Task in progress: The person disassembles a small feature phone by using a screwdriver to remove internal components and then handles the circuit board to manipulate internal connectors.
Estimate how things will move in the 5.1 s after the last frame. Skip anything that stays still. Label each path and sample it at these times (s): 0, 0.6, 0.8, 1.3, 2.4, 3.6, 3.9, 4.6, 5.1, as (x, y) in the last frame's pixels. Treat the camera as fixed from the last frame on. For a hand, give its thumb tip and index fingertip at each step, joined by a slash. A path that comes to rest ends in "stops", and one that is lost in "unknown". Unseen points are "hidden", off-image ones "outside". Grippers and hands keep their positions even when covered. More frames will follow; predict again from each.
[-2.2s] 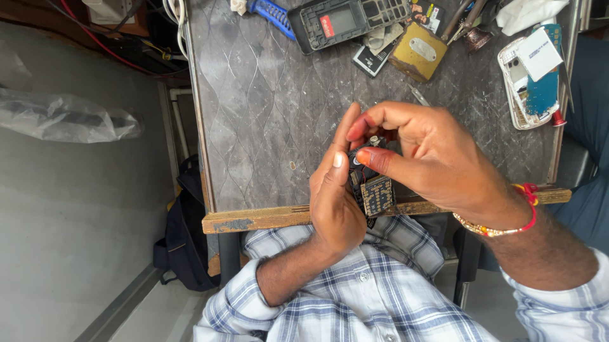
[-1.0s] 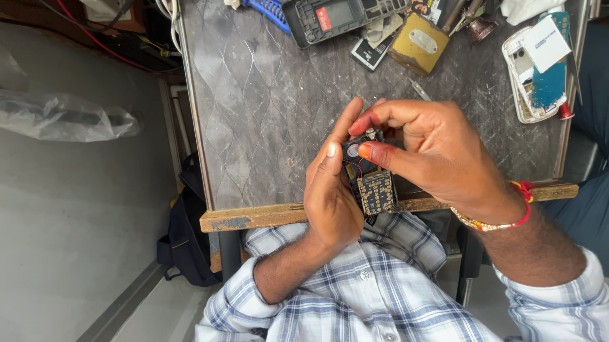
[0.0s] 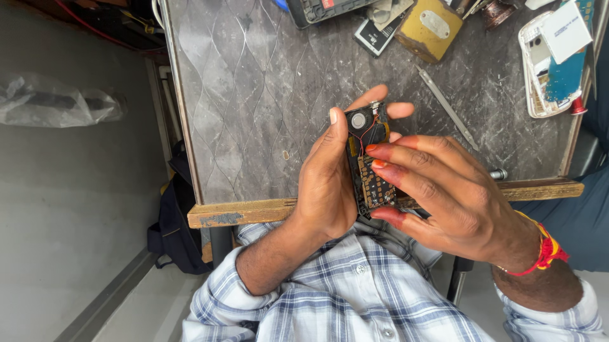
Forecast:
right hand: (377, 224)/(380, 166) (383, 210)/(373, 164) (375, 214)/(376, 164) (383, 218)/(372, 167) (391, 209)/(374, 169) (393, 216)/(396, 163) (396, 219)/(391, 166) (399, 215)/(386, 178) (392, 209)/(381, 172)

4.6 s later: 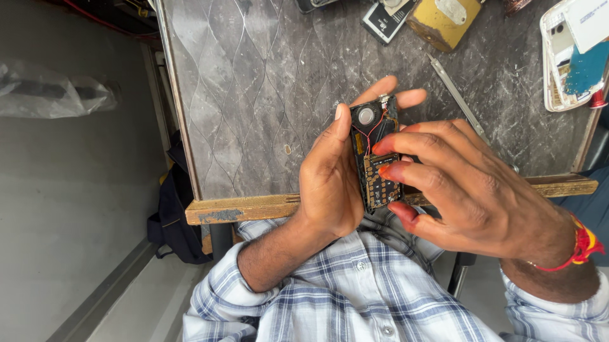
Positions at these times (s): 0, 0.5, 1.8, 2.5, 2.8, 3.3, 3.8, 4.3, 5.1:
left hand: (336, 105)/(392, 79) (334, 104)/(388, 78) (339, 106)/(391, 85) (338, 108)/(389, 87) (340, 109)/(388, 88) (337, 109)/(385, 91) (341, 107)/(389, 91) stops
right hand: (406, 210)/(395, 173) (399, 204)/(389, 166) (399, 204)/(370, 169) (397, 187)/(369, 166) (401, 188)/(369, 160) (389, 220)/(367, 164) (385, 218)/(365, 166) (385, 207)/(373, 164) (385, 196)/(393, 138)

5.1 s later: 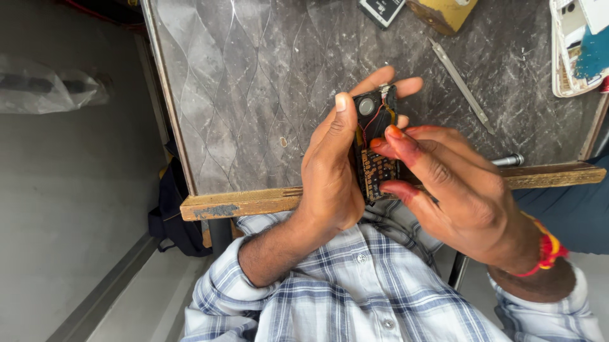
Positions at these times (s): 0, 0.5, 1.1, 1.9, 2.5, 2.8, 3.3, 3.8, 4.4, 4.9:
opened black feature phone with circuit board: (377, 145) (380, 142) (375, 147) (372, 139) (355, 142) (353, 142) (352, 144) (360, 139) stops
left hand: (335, 96)/(387, 74) (325, 97)/(383, 67) (407, 151)/(391, 82) (396, 138)/(370, 59) (332, 113)/(325, 76) (341, 123)/(320, 85) (334, 119)/(329, 85) (295, 119)/(349, 74) (290, 98)/(344, 67) (289, 103)/(338, 72)
right hand: (383, 186)/(389, 126) (410, 177)/(424, 133) (404, 168)/(413, 143) (413, 191)/(413, 159) (393, 190)/(414, 159) (392, 187)/(410, 153) (401, 185)/(397, 164) (393, 190)/(401, 161) (393, 188)/(404, 174) (392, 190)/(405, 176)

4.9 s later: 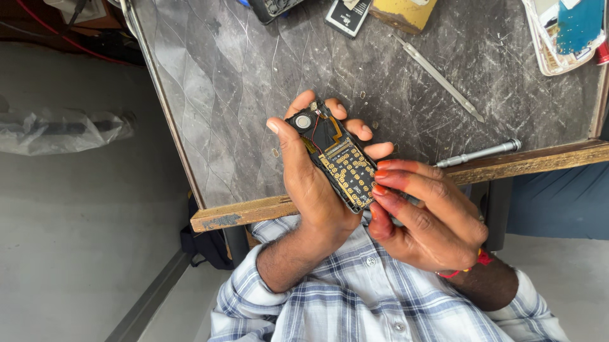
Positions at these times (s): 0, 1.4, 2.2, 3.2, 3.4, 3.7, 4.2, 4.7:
opened black feature phone with circuit board: (336, 156) (358, 170) (354, 169) (344, 152) (344, 150) (341, 152) (339, 153) (335, 150)
flat metal pry tool: (442, 80) (442, 80) (442, 80) (430, 96) (564, 251) (534, 250) (413, 299) (416, 283)
left hand: (268, 127)/(313, 93) (307, 123)/(352, 80) (302, 125)/(352, 75) (284, 106)/(335, 76) (283, 106)/(334, 74) (278, 110)/(327, 78) (270, 115)/(320, 78) (266, 119)/(313, 78)
right hand: (373, 199)/(382, 185) (377, 104)/(371, 88) (363, 112)/(363, 96) (464, 127)/(472, 103) (519, 249)/(498, 221) (503, 272)/(483, 241) (377, 245)/(395, 246) (384, 235)/(404, 240)

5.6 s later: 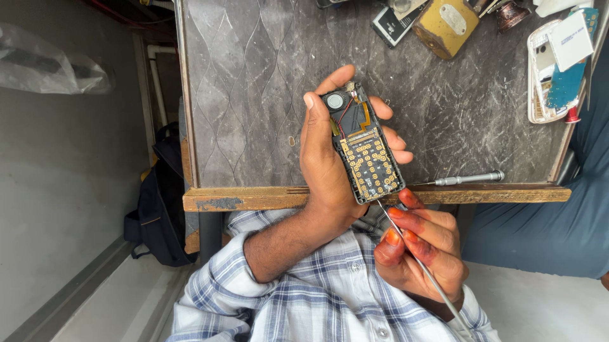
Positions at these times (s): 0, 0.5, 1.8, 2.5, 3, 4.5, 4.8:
opened black feature phone with circuit board: (363, 143) (360, 141) (366, 149) (366, 152) (366, 153) (378, 152) (385, 154)
flat metal pry tool: (425, 270) (413, 272) (445, 284) (470, 268) (464, 274) (470, 91) (470, 91)
left hand: (305, 99)/(351, 69) (303, 99)/(344, 68) (311, 100)/(357, 65) (310, 123)/(351, 76) (314, 121)/(355, 76) (331, 99)/(381, 67) (340, 99)/(388, 79)
right hand: (388, 229)/(416, 231) (380, 228)/(404, 232) (399, 225)/(422, 234) (411, 229)/(431, 224) (399, 227)/(426, 223) (459, 148)/(477, 129) (397, 223)/(400, 154)

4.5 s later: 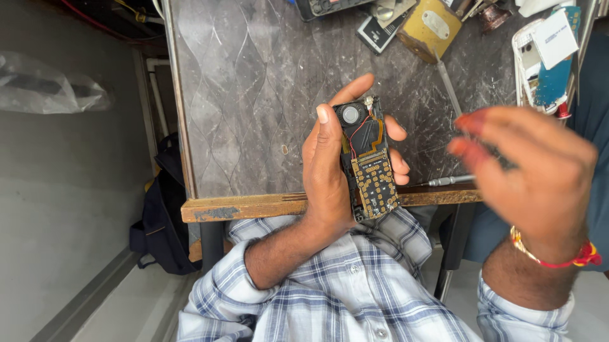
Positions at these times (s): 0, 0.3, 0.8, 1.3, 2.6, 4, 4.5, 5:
opened black feature phone with circuit board: (366, 160) (371, 162) (369, 159) (370, 159) (376, 152) (352, 150) stops
left hand: (317, 112)/(366, 78) (325, 112)/(373, 89) (325, 112)/(375, 89) (325, 110)/(376, 90) (368, 117)/(375, 88) (326, 131)/(337, 99) (327, 121)/(336, 96) (326, 124)/(332, 99)
right hand: (446, 152)/(462, 134) (387, 228)/(384, 162) (389, 228)/(378, 174) (388, 192)/(381, 172) (428, 216)/(441, 198) (372, 210)/(399, 179) (402, 197)/(402, 182) (400, 189)/(401, 172)

